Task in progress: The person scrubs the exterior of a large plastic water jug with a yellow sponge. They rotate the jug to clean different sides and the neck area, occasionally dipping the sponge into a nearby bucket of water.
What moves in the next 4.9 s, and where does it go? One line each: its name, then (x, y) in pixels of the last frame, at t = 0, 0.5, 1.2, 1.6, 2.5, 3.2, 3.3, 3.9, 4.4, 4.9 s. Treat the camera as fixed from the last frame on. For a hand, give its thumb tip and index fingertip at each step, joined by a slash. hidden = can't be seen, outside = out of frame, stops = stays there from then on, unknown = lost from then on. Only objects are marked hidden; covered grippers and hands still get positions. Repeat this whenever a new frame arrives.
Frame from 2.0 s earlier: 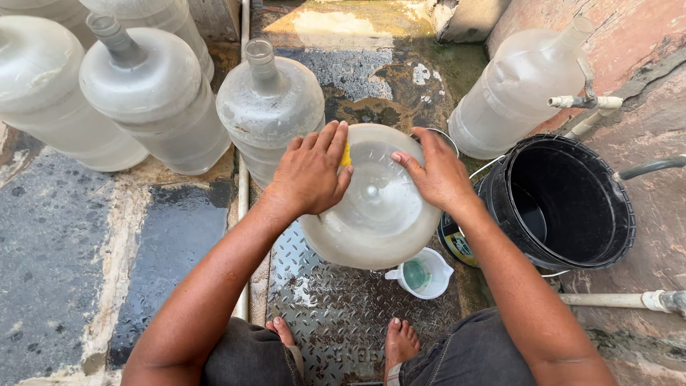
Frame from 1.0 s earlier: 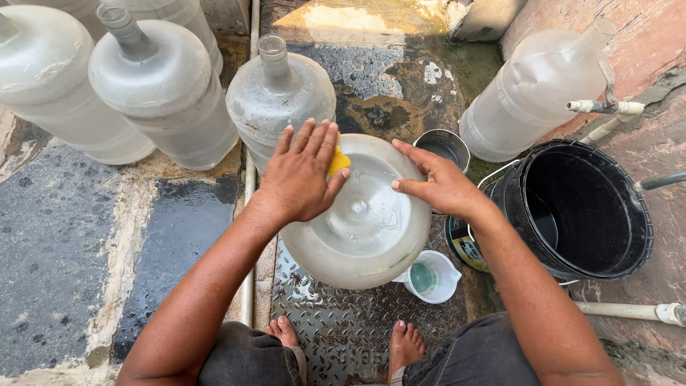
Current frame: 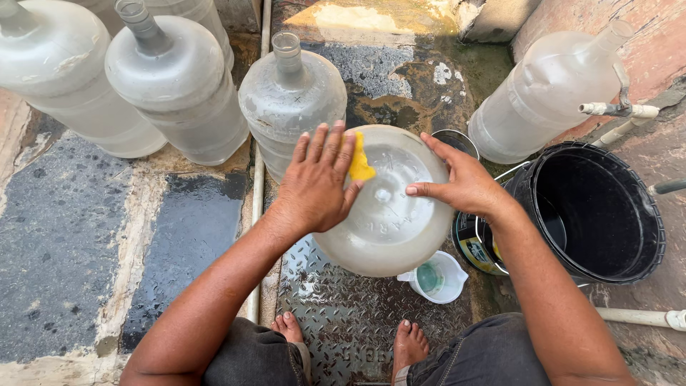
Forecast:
large translucent plastic water jug: (383, 199) (381, 194) (378, 184) (379, 181) (373, 163) (394, 154) (395, 153) (402, 157) (395, 159) (394, 169)
yellow sponge: (360, 160) (345, 139) (360, 157) (359, 140) (366, 119) (384, 122) (382, 120) (391, 125) (390, 119) (401, 121)
white plastic mug: (438, 278) (438, 278) (438, 278) (445, 270) (612, 185) (600, 196) (571, 207) (520, 208) (591, 193) (536, 236)
left hand: (361, 180)/(348, 131) (351, 157)/(334, 114) (360, 164)/(362, 124) (373, 172)/(369, 126) (405, 169)/(387, 122) (411, 172)/(401, 126) (413, 170)/(403, 121) (423, 167)/(412, 121) (420, 167)/(408, 120) (422, 174)/(413, 126)
right hand: (407, 196)/(421, 139) (409, 164)/(424, 129) (454, 236)/(461, 238) (447, 285)/(449, 280) (585, 190)/(617, 177) (599, 212)/(602, 214) (567, 212)/(572, 221) (497, 230)/(505, 226) (577, 216)/(588, 220) (518, 271)/(528, 265)

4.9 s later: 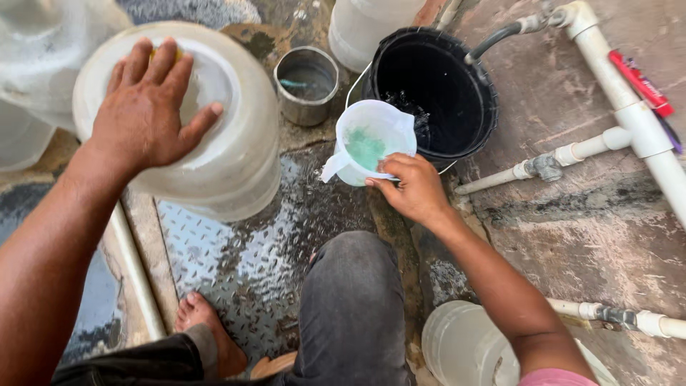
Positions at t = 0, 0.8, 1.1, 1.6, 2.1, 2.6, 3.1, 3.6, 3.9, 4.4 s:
large translucent plastic water jug: (180, 118) (172, 120) (172, 141) (161, 144) (167, 150) (168, 138) (180, 127) (182, 140) (173, 140) (168, 144)
yellow sponge: (166, 54) (169, 93) (160, 112) (156, 74) (122, 81) (149, 95) (168, 106) (184, 116) (149, 161) (192, 125)
white plastic mug: (373, 142) (323, 195) stops
left hand: (215, 113)/(183, 55) (197, 110)/(162, 47) (110, 121)/(70, 71) (98, 128)/(62, 87) (91, 128)/(68, 87) (97, 119)/(70, 81) (117, 114)/(87, 72) (120, 120)/(92, 79) (119, 119)/(91, 81) (104, 125)/(73, 85)
right hand: (370, 184)/(382, 174) (381, 132)/(399, 120) (361, 148)/(376, 123) (143, 115)/(117, 55) (116, 101)/(90, 48) (149, 121)/(124, 61) (165, 169)/(141, 114) (199, 155)/(206, 101) (146, 171)/(139, 109) (178, 159)/(153, 118)

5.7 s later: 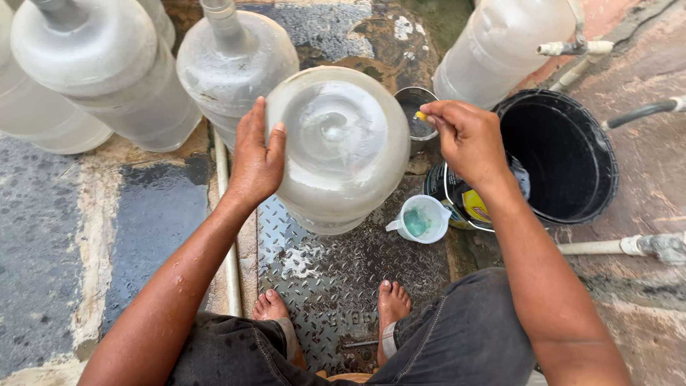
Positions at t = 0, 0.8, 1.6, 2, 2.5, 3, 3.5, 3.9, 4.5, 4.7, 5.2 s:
large translucent plastic water jug: (337, 148) (340, 156) (334, 156) (338, 165) (340, 162) (336, 156) (329, 153) (331, 158) (334, 158) (337, 154) (337, 152)
yellow sponge: (421, 116) hidden (339, 148) (344, 157) (309, 158) (326, 165) (328, 144) (339, 158) (366, 132) (439, 103) (437, 124)
left hand: (281, 127)/(259, 98) (294, 137)/(274, 102) (292, 138)/(270, 103) (302, 141)/(281, 105) (304, 140)/(285, 105) (296, 138)/(278, 102) (288, 136)/(268, 102) (290, 137)/(272, 103) (289, 137)/(272, 103) (285, 137)/(268, 104) (286, 133)/(268, 99)
right hand: (436, 122)/(426, 112) (316, 201)/(313, 140) (356, 156)/(356, 151) (353, 160)/(343, 157) (330, 151)/(327, 140) (336, 167)/(333, 155) (344, 161)/(338, 149) (339, 158)/(343, 149) (386, 136)/(379, 123) (444, 108)/(438, 91) (445, 122)/(435, 111)

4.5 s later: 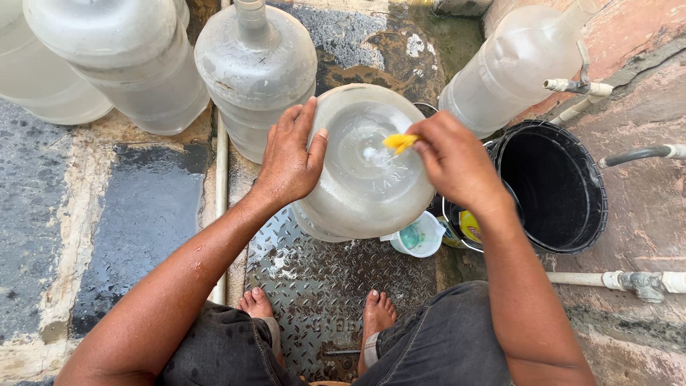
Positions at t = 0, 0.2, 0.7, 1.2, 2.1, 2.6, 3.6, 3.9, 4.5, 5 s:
large translucent plastic water jug: (362, 162) (365, 158) (366, 156) (367, 157) (375, 152) (361, 151) (371, 176) (365, 173) (385, 181) (381, 174)
yellow sponge: (400, 142) (470, 125) (459, 145) (454, 140) (414, 229) (448, 128) (384, 111) (352, 101) (357, 103) (361, 104)
left hand: (322, 135)/(310, 100) (319, 135)/(306, 100) (320, 131)/(307, 96) (322, 133)/(308, 97) (335, 145)/(322, 102) (323, 139)/(303, 98) (329, 149)/(321, 113) (323, 148)/(311, 111) (361, 228)/(360, 172) (357, 243)/(350, 175)
right hand: (420, 148)/(415, 134) (474, 130)/(470, 113) (467, 144)/(459, 132) (462, 139)/(458, 134) (414, 234)/(415, 224) (440, 166)/(444, 134) (356, 141)/(381, 93) (337, 169)/(355, 111) (376, 131)/(386, 96) (361, 159)/(356, 113)

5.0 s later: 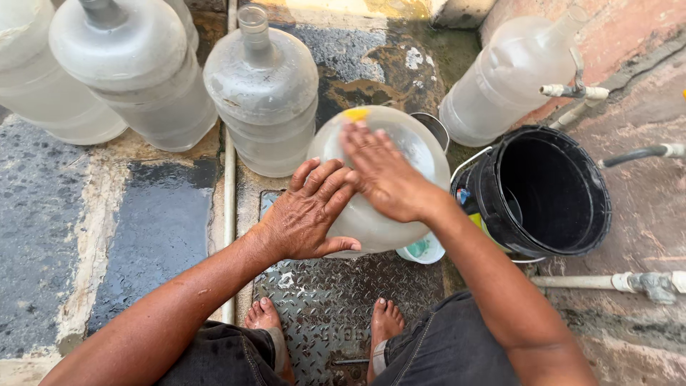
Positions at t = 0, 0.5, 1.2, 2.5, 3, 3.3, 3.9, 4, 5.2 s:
large translucent plastic water jug: (377, 180) (375, 183) (362, 182) (362, 185) (367, 188) (368, 187) (368, 185) (366, 186) (344, 180)
yellow sponge: (356, 115) (398, 127) (359, 124) (372, 172) (358, 168) (376, 172) (389, 174) (409, 156) (366, 172)
left hand: (358, 248)/(348, 182) (346, 247)/(354, 183) (342, 251)/(360, 197) (335, 259)/(367, 206) (338, 264)/(373, 212) (338, 263)/(374, 212) (335, 256)/(369, 205) (333, 255)/(366, 203) (322, 257)/(354, 201)
right hand: (358, 166)/(352, 123) (386, 154)/(399, 118) (354, 176)/(352, 135) (375, 172)/(373, 165) (376, 167)/(371, 155) (384, 166)/(381, 154) (397, 171)/(393, 164) (416, 156)/(417, 149) (373, 171)/(370, 166)

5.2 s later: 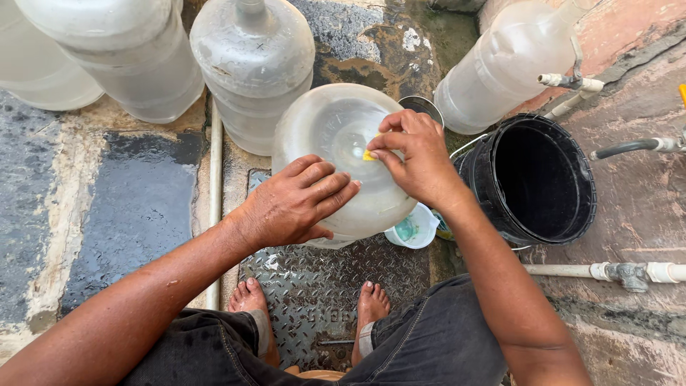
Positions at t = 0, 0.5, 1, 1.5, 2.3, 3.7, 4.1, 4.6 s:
yellow sponge: (370, 155) (353, 143) (352, 139) (379, 149) (356, 149) (439, 125) (299, 125) (332, 101)
left hand: (321, 242)/(357, 185) (318, 245)/(356, 188) (320, 249)/(360, 196) (321, 246)/(360, 192) (324, 250)/(363, 198) (327, 242)/(359, 185) (332, 248)/(372, 197) (327, 245)/(363, 195)
right hand: (378, 154)/(375, 149) (367, 157)/(349, 150) (366, 154)/(355, 144) (387, 144)/(375, 144) (372, 172)/(368, 167) (443, 132)/(443, 109) (326, 157)/(310, 112) (335, 135)/(327, 95)

